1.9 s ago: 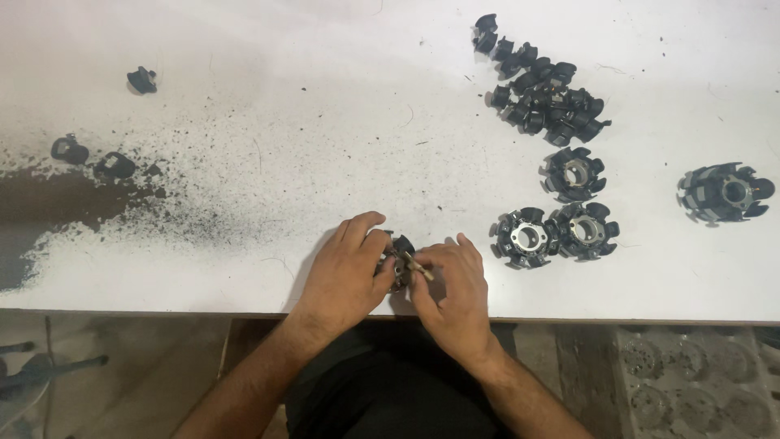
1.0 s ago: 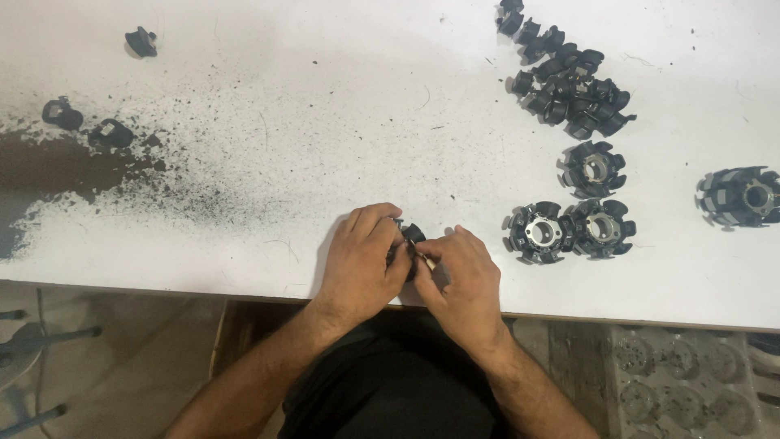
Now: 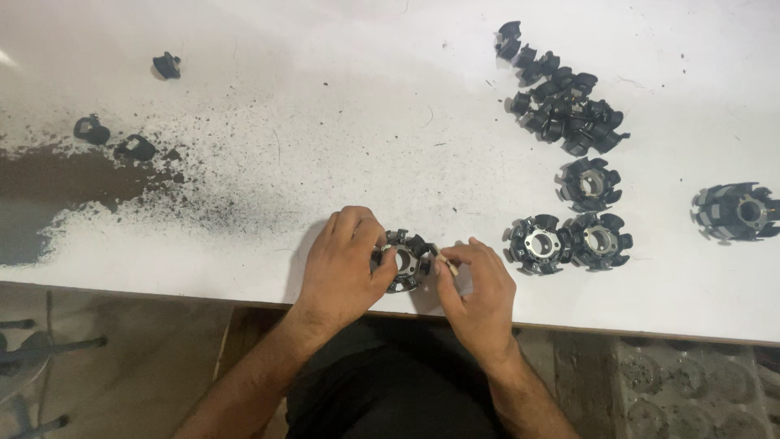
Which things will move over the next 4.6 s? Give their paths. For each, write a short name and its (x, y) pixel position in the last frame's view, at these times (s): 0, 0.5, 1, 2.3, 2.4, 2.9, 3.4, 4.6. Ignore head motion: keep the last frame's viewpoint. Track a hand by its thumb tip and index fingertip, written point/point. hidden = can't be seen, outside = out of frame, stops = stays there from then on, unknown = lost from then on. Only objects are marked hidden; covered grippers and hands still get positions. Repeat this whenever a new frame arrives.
small blade with taped handle: (447, 263) (439, 261) (434, 264) (429, 278) (428, 278) (429, 279) (427, 276) (651, 315)
black stator with metal hub: (402, 260) (399, 261) (402, 268) (407, 271) (406, 271) (409, 271) (406, 269) (644, 245)
left hand: (391, 256)/(380, 243) (393, 256)/(389, 238) (395, 257)/(394, 240) (392, 269)/(390, 252) (391, 268)/(391, 251) (392, 268)/(393, 255) (393, 266)/(389, 249) (662, 296)/(693, 221)
right hand: (434, 264)/(440, 254) (428, 260)/(433, 250) (423, 266)/(426, 254) (421, 280)/(423, 267) (419, 280)/(422, 267) (421, 281)/(424, 268) (422, 279)/(424, 266) (652, 323)/(673, 323)

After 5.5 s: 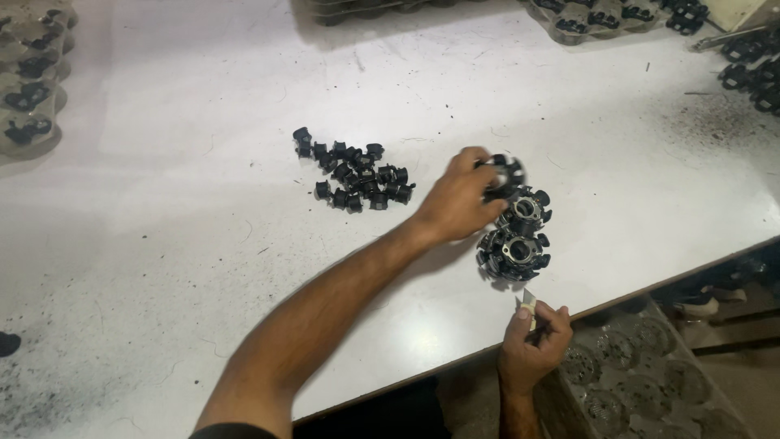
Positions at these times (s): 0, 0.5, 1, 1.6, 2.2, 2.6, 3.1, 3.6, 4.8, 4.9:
small blade with taped handle: (528, 306) (533, 298) (486, 292) (432, 284) (396, 329) (358, 346) (288, 373) (304, 368) (297, 412) (296, 410)
black stator with metal hub: (500, 176) (526, 195) (497, 208) stops
small black bobbin: (6, 345) (6, 345) (6, 345) (157, 322) (275, 304) (299, 304) stops
small black bobbin: outside outside outside hidden hidden (257, 346) (293, 398) (302, 392) stops
small black bobbin: outside outside outside outside (256, 308) (272, 307) stops
left hand: (503, 213)/(500, 187) (530, 197)/(514, 177) outside/(239, 407) (4, 258)/(23, 242) (264, 319)/(254, 270) (247, 355)/(237, 338) (271, 422)/(268, 400) outside (282, 422)/(277, 419) (283, 424)/(279, 421)
right hand: (522, 311)/(539, 307) (528, 304)/(545, 302) (506, 249)/(524, 242) (426, 276)/(437, 273) (399, 338)/(406, 323) (372, 360)/(362, 356) (287, 425)/(284, 388) (293, 414)/(298, 386) (304, 423)/(299, 413) (304, 422)/(299, 413)

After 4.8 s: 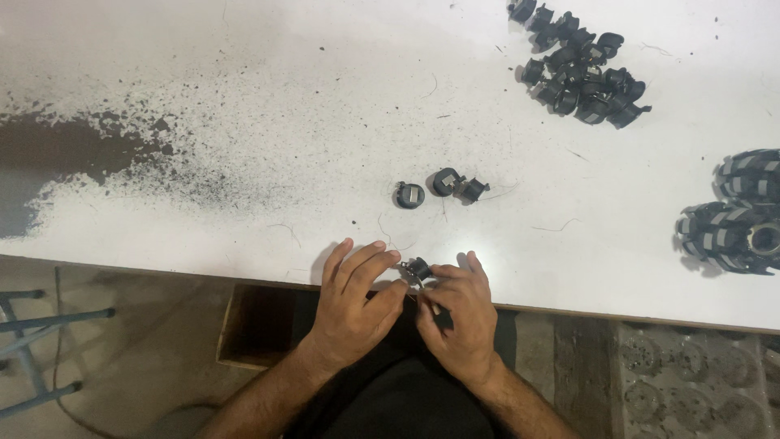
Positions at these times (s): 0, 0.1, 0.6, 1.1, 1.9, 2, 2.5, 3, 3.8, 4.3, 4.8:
small blade with taped handle: (420, 289) (421, 288) (420, 289) (422, 295) (444, 244) (442, 246) (441, 254) (438, 253) (427, 290) (439, 284) (435, 285)
left hand: (404, 292)/(403, 288) (404, 294)/(404, 290) (402, 286)/(400, 284) (402, 287)/(406, 281) (402, 279)/(400, 261) (402, 282)/(400, 270) (406, 292)/(406, 284) (400, 285)/(393, 279) (407, 289)/(396, 287) (417, 277)/(405, 276) (416, 282)/(406, 279)
right hand: (421, 301)/(428, 293) (421, 300)/(428, 292) (422, 301)/(429, 297) (421, 305)/(428, 303) (425, 287)/(439, 260) (419, 286)/(434, 261) (419, 292)/(433, 269) (422, 296)/(432, 267) (429, 307)/(433, 299) (436, 293)/(439, 285) (438, 298)/(441, 289)

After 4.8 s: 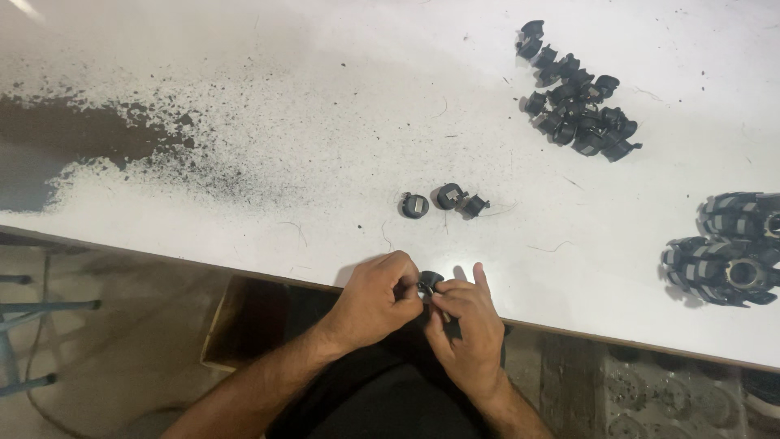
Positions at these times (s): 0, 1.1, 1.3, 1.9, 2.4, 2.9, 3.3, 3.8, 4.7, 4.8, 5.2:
small blade with taped handle: (433, 296) (441, 266) (443, 269) (446, 269) (460, 284) (434, 307) (431, 307) (426, 308) (446, 258) (442, 260) (440, 266)
small black bobbin: (428, 284) (455, 225) stops
small black bobbin: (414, 205) (426, 281) (425, 281) (429, 281) (422, 281) (422, 278) (422, 279) (420, 280) (423, 275) (425, 277) (428, 282)
left hand: (414, 292)/(406, 288) (409, 299)/(419, 276) (403, 299)/(407, 283) (418, 293)/(417, 281) (415, 302)/(407, 285) (410, 296)/(410, 290) (417, 294)/(415, 288) (409, 296)/(409, 288) (405, 288)/(405, 268) (403, 288)/(403, 276) (403, 296)/(406, 287)
right hand: (434, 309)/(438, 300) (419, 299)/(436, 274) (418, 297)/(439, 278) (421, 299)/(442, 280) (439, 305)/(452, 294) (430, 311)/(437, 303) (427, 311)/(433, 305) (425, 315)/(431, 312) (421, 301)/(438, 274) (418, 299)/(434, 273) (416, 301)/(432, 280)

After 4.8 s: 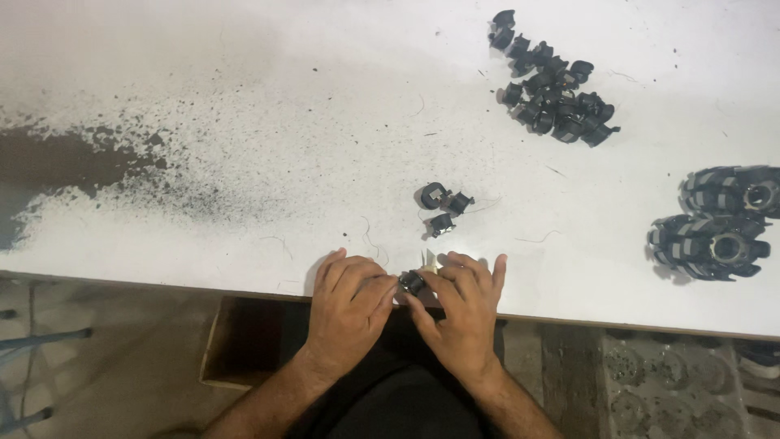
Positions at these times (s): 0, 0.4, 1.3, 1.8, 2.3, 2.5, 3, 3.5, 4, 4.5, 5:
small blade with taped handle: (430, 260) (429, 266) (433, 297) (426, 305) (461, 283) (500, 268) (492, 237) (474, 263) (439, 261) (454, 270) (428, 297)
small black bobbin: (458, 202) (458, 202) (458, 202) (458, 202) (458, 202) (458, 202) (459, 201) (416, 269) (422, 276) stops
small black bobbin: (440, 224) (440, 224) (440, 224) (440, 224) (440, 224) (443, 220) (476, 250) (526, 216) stops
small black bobbin: (412, 282) (410, 286) (415, 291) (419, 293) (459, 261) (569, 231) stops
left hand: (394, 291)/(393, 279) (394, 299)/(396, 290) (399, 299)/(389, 295) (407, 304)/(398, 302) (432, 269)/(420, 244) (453, 248)/(446, 218) (463, 215)/(450, 185) (414, 282)/(415, 252) (399, 296)/(406, 273) (404, 295)/(399, 284) (406, 295)/(406, 289)
right hand: (410, 300)/(424, 273) (408, 302)/(422, 280) (423, 311)/(430, 303) (426, 320)/(431, 314) (466, 288)/(472, 279) (492, 285)/(492, 275) (465, 264)/(486, 238) (451, 293)/(461, 269) (414, 291)/(434, 275) (432, 297)/(442, 282) (423, 308)/(429, 300)

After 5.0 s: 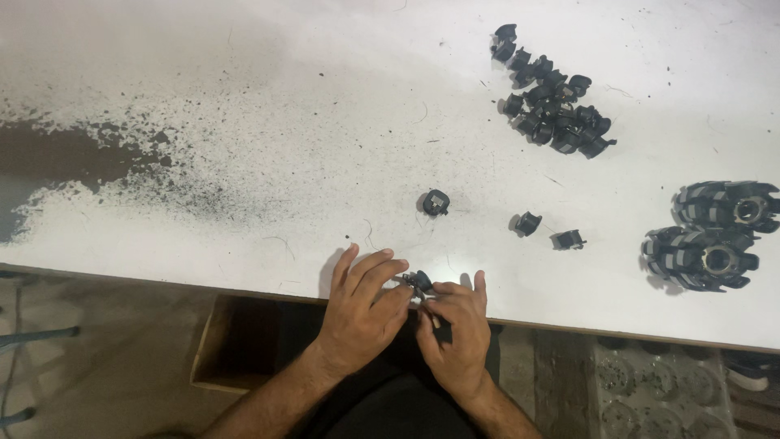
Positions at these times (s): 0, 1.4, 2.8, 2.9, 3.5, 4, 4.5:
small blade with taped handle: (428, 302) (420, 294) (431, 270) (431, 269) (422, 303) (466, 281) (494, 249)
small black bobbin: (417, 283) (413, 282) (412, 293) (411, 293) (416, 287) (458, 260) (507, 214)
small black bobbin: (435, 202) (435, 202) (435, 202) (435, 202) (435, 202) (435, 202) (445, 240)
left hand: (406, 299)/(405, 293) (400, 296)/(404, 286) (392, 298)/(389, 294) (393, 299)/(386, 296) (407, 301)/(397, 298) (428, 266)/(416, 248) (438, 256)/(443, 228)
right hand: (422, 313)/(429, 305) (418, 310)/(418, 304) (412, 310)/(421, 284) (413, 309)/(422, 282) (422, 319)/(427, 309) (462, 283)/(468, 276) (489, 271)/(481, 256)

